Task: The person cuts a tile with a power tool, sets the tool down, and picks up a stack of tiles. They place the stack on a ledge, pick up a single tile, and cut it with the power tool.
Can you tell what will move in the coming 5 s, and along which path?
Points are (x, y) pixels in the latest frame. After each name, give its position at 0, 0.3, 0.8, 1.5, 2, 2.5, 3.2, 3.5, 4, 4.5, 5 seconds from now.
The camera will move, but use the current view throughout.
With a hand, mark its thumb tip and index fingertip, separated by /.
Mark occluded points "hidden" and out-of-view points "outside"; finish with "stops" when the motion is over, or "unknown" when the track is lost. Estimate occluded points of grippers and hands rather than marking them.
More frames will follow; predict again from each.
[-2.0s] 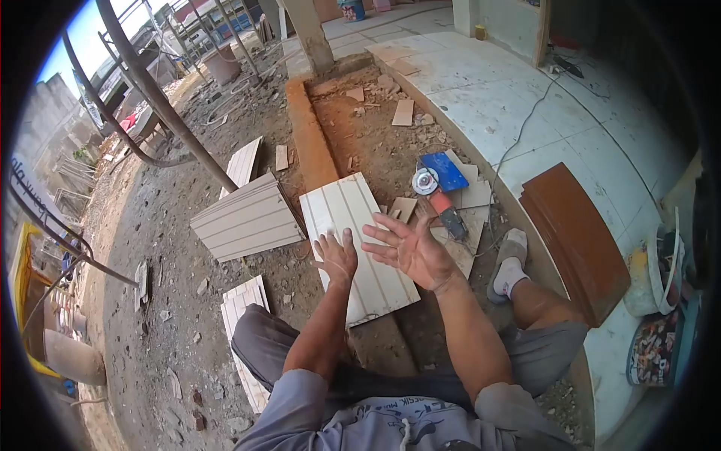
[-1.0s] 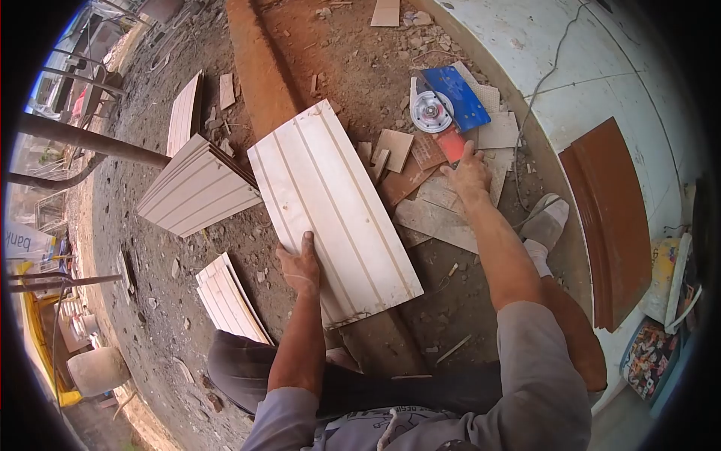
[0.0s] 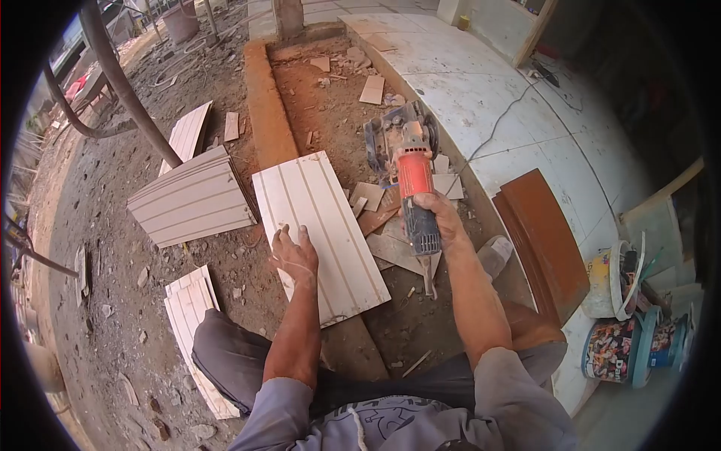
red angle grinder with blue guide plate: (413, 171) (382, 219) (352, 270) (368, 266) (372, 273) (372, 265) (366, 263) (364, 260) (363, 264) (382, 282) (379, 262)
left hand: (302, 230)/(283, 230) (321, 229)/(318, 239) (293, 225)/(285, 238) (323, 227)/(306, 232) (334, 230)/(318, 237) (330, 229)/(316, 234) (318, 227)/(306, 233) (308, 227)/(298, 234) (318, 229)/(305, 235) (347, 246)/(334, 251) (336, 236)/(322, 240)
right hand: (418, 199)/(409, 195) (396, 244)/(379, 244) (382, 316)/(360, 303) (378, 286)/(383, 281) (382, 284)/(384, 280) (383, 279)/(380, 279) (374, 270)/(387, 278) (370, 274)/(385, 277) (377, 275)/(384, 282) (397, 289)/(398, 301) (393, 274)/(401, 280)

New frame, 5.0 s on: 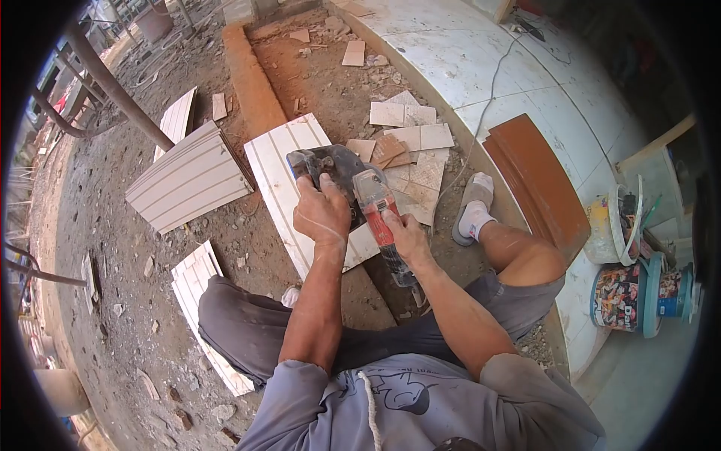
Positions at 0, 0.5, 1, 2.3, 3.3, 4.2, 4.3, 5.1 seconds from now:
red angle grinder with blue guide plate: (371, 198) (377, 199) (369, 199) (351, 197) (328, 189) (335, 176) (334, 178) (347, 185)
left hand: (326, 176)/(314, 183) (341, 179)/(330, 184) (332, 180)/(322, 184) (280, 168)/(287, 180) (245, 141)/(243, 149) (234, 147)/(248, 161) (232, 148)/(246, 160) (251, 144)/(259, 153)
right hand: (387, 212)/(397, 222) (393, 213)/(401, 226) (385, 209)/(392, 222) (374, 216)/(374, 218) (555, 228)/(526, 232) (560, 221)/(565, 211) (493, 232)/(495, 210) (375, 243)/(351, 229)

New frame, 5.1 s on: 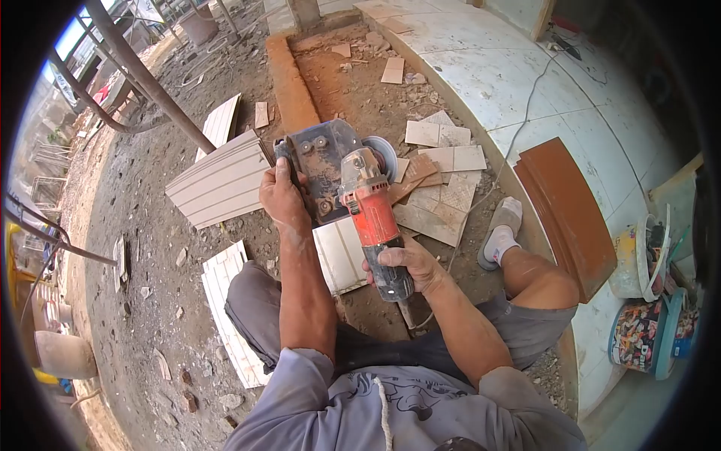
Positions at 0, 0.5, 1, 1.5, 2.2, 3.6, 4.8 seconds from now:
red angle grinder with blue guide plate: (366, 203) (390, 201) (387, 201) (386, 204) (381, 202) (372, 220) (366, 219)
left hand: (281, 159)/(289, 167) (383, 210)/(367, 169) (370, 207)/(362, 171) (370, 211)/(357, 172) (364, 209)/(348, 171) (317, 170)/(328, 180) (318, 176)/(329, 189)
right hand: (385, 260)/(367, 244) (402, 257)/(388, 243) (402, 257)/(386, 251) (404, 263)/(382, 252) (395, 263)/(378, 252) (393, 241)/(387, 238) (387, 234)/(384, 233)

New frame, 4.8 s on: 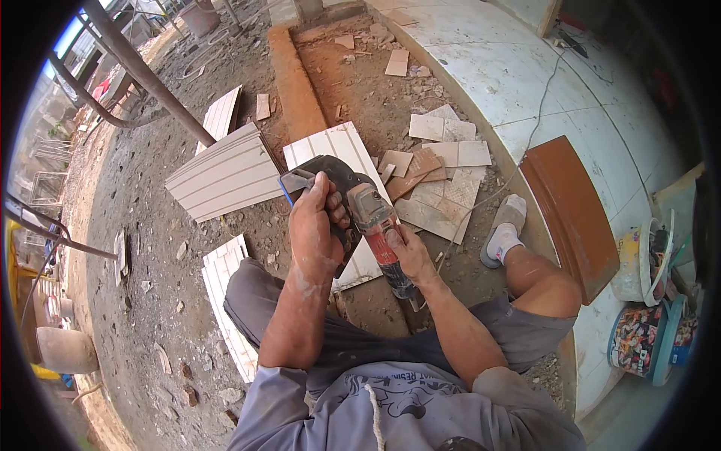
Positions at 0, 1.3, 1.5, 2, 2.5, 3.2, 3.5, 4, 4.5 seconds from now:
red angle grinder with blue guide plate: (368, 218) (376, 222) (376, 218) (353, 207) (354, 199) (350, 199) (349, 198) (349, 201) (347, 208)
left hand: (319, 173)/(330, 187) (319, 159)/(330, 178) (318, 158)/(330, 177) (292, 154)/(303, 169) (288, 164)/(295, 180) (291, 170)/(300, 193) (291, 169)/(301, 193) (294, 172)/(301, 192) (293, 175)/(298, 194)
right hand: (389, 232)/(386, 231) (397, 242)/(388, 229) (397, 237)/(392, 229) (373, 219)/(376, 224) (375, 214)/(383, 213) (372, 221)/(381, 211) (372, 219)/(380, 211) (374, 213)/(381, 214) (371, 220)/(376, 223)

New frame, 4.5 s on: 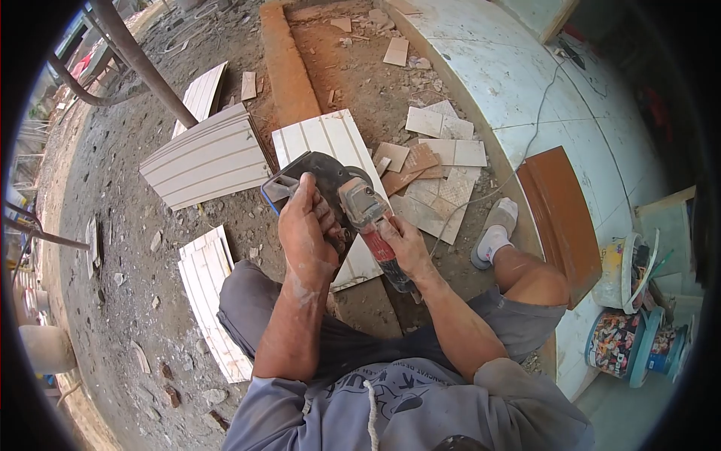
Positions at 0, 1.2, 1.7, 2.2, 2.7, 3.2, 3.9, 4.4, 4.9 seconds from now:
red angle grinder with blue guide plate: (360, 213) (364, 221) (389, 214) (384, 139) (351, 93) (349, 95) (347, 99) (356, 98) (361, 100)
left hand: (305, 175)/(311, 200) (265, 177)/(269, 202) (300, 153)/(311, 167) (302, 160)/(283, 167) (318, 188)/(292, 204) (320, 185)/(295, 201) (320, 188)/(296, 196) (320, 183)/(302, 199) (314, 180)/(300, 198)
right hand: (381, 226)/(381, 226) (399, 271)/(380, 251) (398, 276)/(391, 251) (383, 185)/(388, 179) (352, 121)/(357, 122) (350, 120)/(352, 122) (348, 124)/(351, 128) (354, 124)/(362, 126) (354, 124)/(361, 128)

